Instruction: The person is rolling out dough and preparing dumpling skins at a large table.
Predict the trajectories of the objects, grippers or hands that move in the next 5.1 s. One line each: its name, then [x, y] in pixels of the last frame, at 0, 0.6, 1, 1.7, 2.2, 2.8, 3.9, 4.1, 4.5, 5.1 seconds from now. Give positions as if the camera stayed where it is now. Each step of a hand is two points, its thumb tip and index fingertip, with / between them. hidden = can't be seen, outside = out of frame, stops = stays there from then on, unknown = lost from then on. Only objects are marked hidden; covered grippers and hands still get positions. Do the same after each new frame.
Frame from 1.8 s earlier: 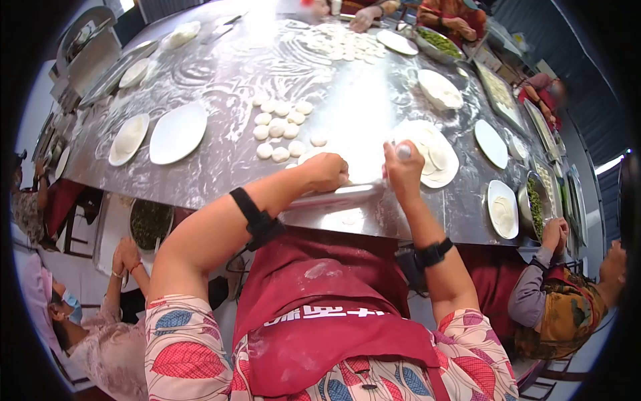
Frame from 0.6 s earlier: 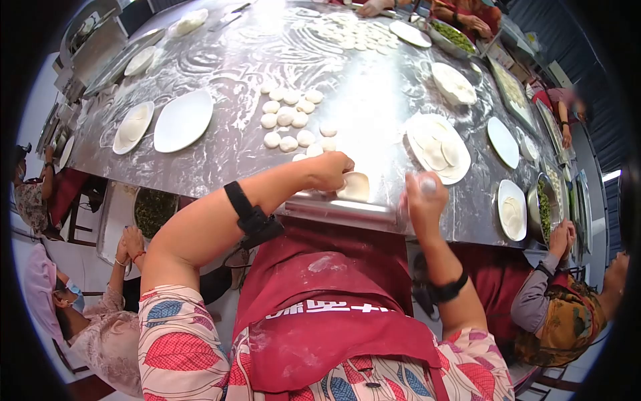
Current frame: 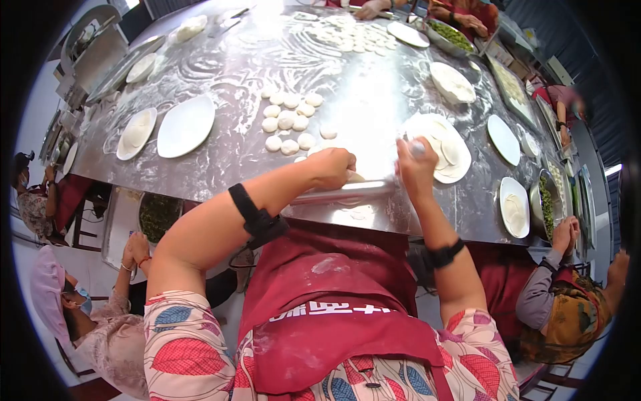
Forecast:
steel rolling pin with white handle: [343, 190] [361, 216] [361, 219] [339, 217] [350, 207] [345, 211] [346, 184] [343, 214] [350, 208] [342, 212]
round piece of dough: [355, 177] [390, 163] [435, 139] [435, 139] hidden hidden hidden hidden hidden hidden
round piece of dough: [329, 131] [329, 131] hidden hidden [352, 189] [351, 190] [354, 176] [356, 186] [357, 185] [350, 187]
left hand: [348, 176]/[346, 174] [406, 159]/[405, 156] [347, 140]/[348, 127] [332, 131]/[334, 122] [347, 179]/[348, 176] [342, 182]/[339, 181] [351, 171]/[351, 170] [343, 179]/[343, 177] [348, 176]/[346, 174] [339, 177]/[345, 175]
right hand: [398, 142]/[404, 149] [405, 201]/[413, 210] [406, 204]/[413, 212] [408, 198]/[414, 206] [405, 164]/[412, 172] [406, 175]/[413, 182] [393, 133]/[400, 142] [406, 177]/[414, 186] [406, 170]/[413, 179] [409, 179]/[414, 187]

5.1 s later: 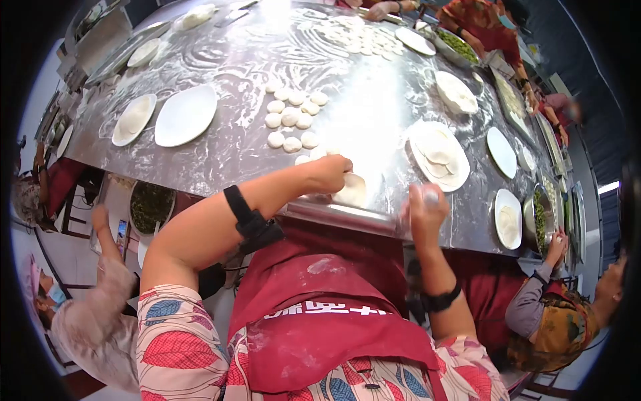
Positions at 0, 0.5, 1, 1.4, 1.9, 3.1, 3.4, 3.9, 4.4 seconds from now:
steel rolling pin with white handle: [343, 215] [357, 220] [366, 217] [346, 214] [342, 216] [349, 194] [345, 213] stops
round piece of dough: [350, 189] [354, 194] [448, 163] [448, 163] [448, 163] hidden hidden hidden hidden
round piece of dough: hidden hidden hidden [336, 150] [331, 189] [349, 188] [353, 188] [356, 188] [359, 192]
left hand: [341, 179]/[346, 177] [361, 184]/[358, 181] [436, 138]/[426, 136] [297, 153]/[295, 152] [341, 181]/[334, 169] [349, 179]/[347, 177] [348, 180]/[348, 176] [350, 184]/[348, 182] [352, 186]/[350, 185]
right hand: [411, 186]/[416, 194] [409, 200]/[414, 209] [409, 197]/[416, 203] [408, 190]/[416, 198] [410, 190]/[416, 200] [404, 152]/[410, 161] [409, 183]/[416, 191] [408, 179]/[414, 186] [408, 174]/[415, 184]

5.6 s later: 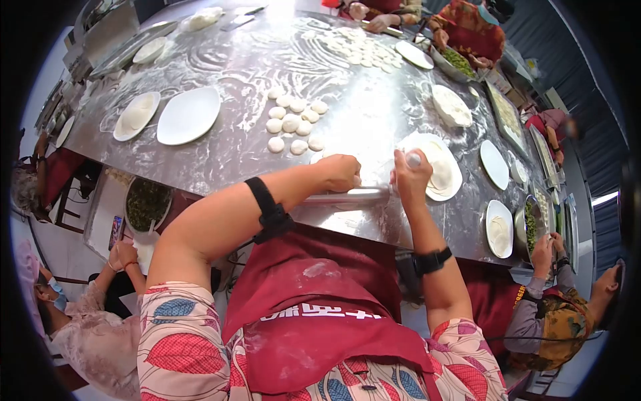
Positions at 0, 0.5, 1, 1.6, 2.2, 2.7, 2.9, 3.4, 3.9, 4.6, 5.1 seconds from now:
steel rolling pin with white handle: [343, 194] [341, 193] [339, 221] [342, 204] [341, 199] [358, 220] [360, 220] [353, 221] [341, 215] [345, 199] [346, 208]
round piece of dough: [356, 186] [347, 191] [339, 196] [345, 192] [340, 189] [417, 160] [438, 153] [438, 153] [438, 153] hidden hidden
left hand: [356, 184]/[351, 181] [344, 181]/[342, 179] [341, 184]/[346, 179] [347, 189]/[343, 185] [344, 186]/[336, 181] [434, 150]/[430, 151] [419, 141]/[411, 138] [338, 170]/[341, 165] [347, 187]/[347, 182] stops
right hand: [397, 153]/[402, 162] [395, 147]/[400, 155] [405, 198]/[411, 208] [402, 169]/[408, 179] [398, 163]/[405, 172] [403, 201]/[407, 210] [402, 202]/[408, 210] [402, 197]/[408, 207] [402, 189]/[409, 198] [398, 158]/[405, 167] [402, 176]/[408, 182]

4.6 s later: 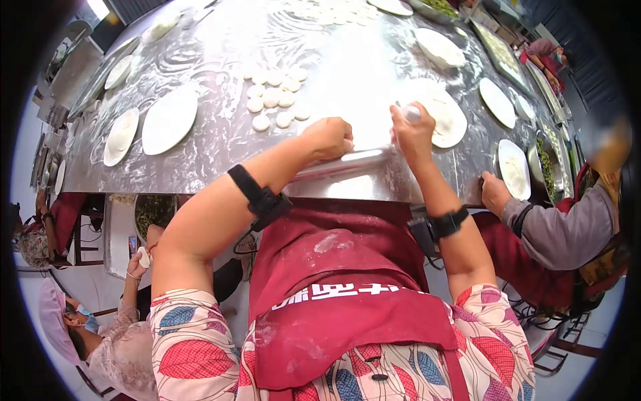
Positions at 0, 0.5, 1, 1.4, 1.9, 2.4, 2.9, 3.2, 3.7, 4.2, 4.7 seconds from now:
steel rolling pin with white handle: [343, 162] [345, 172] [344, 183] [345, 182] [346, 185] [346, 182] [345, 173] [342, 185] [342, 185] [341, 189] [349, 185]
left hand: [343, 146]/[343, 143] [344, 147]/[345, 146] [346, 154]/[345, 155] [348, 152]/[345, 150] [349, 156]/[346, 155] [348, 155]/[349, 154] [350, 151]/[349, 151] [352, 151]/[349, 151] [352, 149]/[351, 149] [342, 148]/[346, 148] [362, 149]/[356, 154]
right hand: [390, 109]/[400, 116] [399, 127]/[406, 131] [402, 148]/[410, 150] [403, 148]/[412, 151] [403, 148]/[412, 152] [403, 145]/[411, 150] [399, 128]/[409, 135] [403, 146]/[412, 150] [404, 147]/[413, 156] [405, 158]/[414, 163] [406, 152]/[415, 160]

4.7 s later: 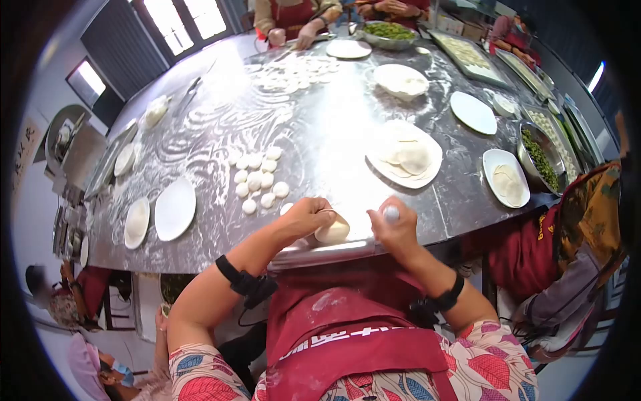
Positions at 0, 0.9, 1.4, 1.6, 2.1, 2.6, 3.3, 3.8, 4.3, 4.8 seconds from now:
steel rolling pin with white handle: [322, 254] [322, 253] [316, 249] [317, 246] [316, 245] [319, 246] [314, 239] [316, 244] [316, 251] [315, 243]
round piece of dough: [333, 230] [403, 152] [403, 152] [403, 152] hidden hidden hidden hidden hidden hidden
cluster of small dough rounds: [257, 179] [257, 179] [263, 175] [272, 169] [282, 169] [278, 169] [278, 169] [276, 171] [275, 181] [266, 176]
left hand: [334, 216]/[331, 220] [244, 159]/[249, 162] [272, 214]/[248, 192] [269, 189]/[255, 174] [245, 157]/[241, 151] [234, 142]/[217, 139] [274, 129]/[281, 120] [239, 183]/[243, 165] [275, 209]/[273, 189] [196, 218]/[197, 218]
right hand: [370, 211]/[380, 216] [369, 208]/[380, 214] [368, 200]/[377, 205] [366, 197]/[375, 202] [366, 195]/[375, 202] [370, 199]/[378, 201] [366, 193]/[376, 196] [369, 200]/[377, 203] [364, 198]/[374, 204] [363, 194]/[372, 197]

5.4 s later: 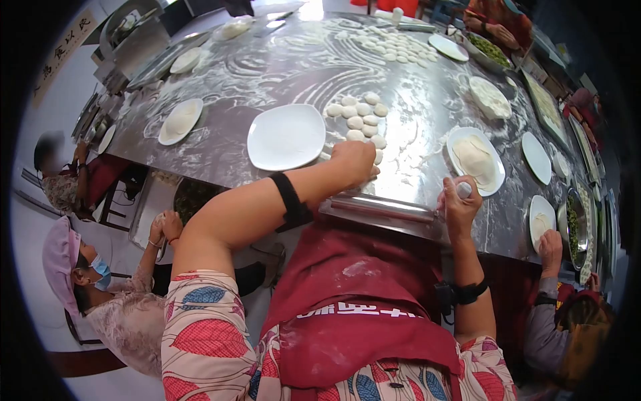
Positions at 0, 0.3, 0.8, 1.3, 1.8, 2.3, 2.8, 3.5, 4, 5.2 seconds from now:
steel rolling pin with white handle: [383, 210] [387, 211] [390, 193] [388, 191] [383, 194] [385, 199] [384, 200] [397, 204] [395, 203] [395, 190]
round piece of dough: [372, 172] [371, 191] hidden hidden hidden [390, 186] [390, 189] [400, 186] [398, 186] hidden
left hand: [372, 171]/[363, 158] [375, 190]/[370, 171] [390, 181]/[389, 178] [391, 180]/[390, 179] [388, 180]/[388, 176] [388, 182]/[387, 181] [386, 181]/[385, 179] [386, 185]/[386, 185] [386, 186]/[388, 184] [385, 185]/[384, 180]
right hand: [445, 178]/[452, 187] [446, 182]/[452, 191] [442, 150]/[449, 158] [437, 152]/[443, 158] [439, 152]/[446, 161] [440, 159]/[447, 169] [443, 166]/[448, 173] [446, 168]/[450, 178] [449, 169]/[452, 181] [439, 145]/[443, 153]

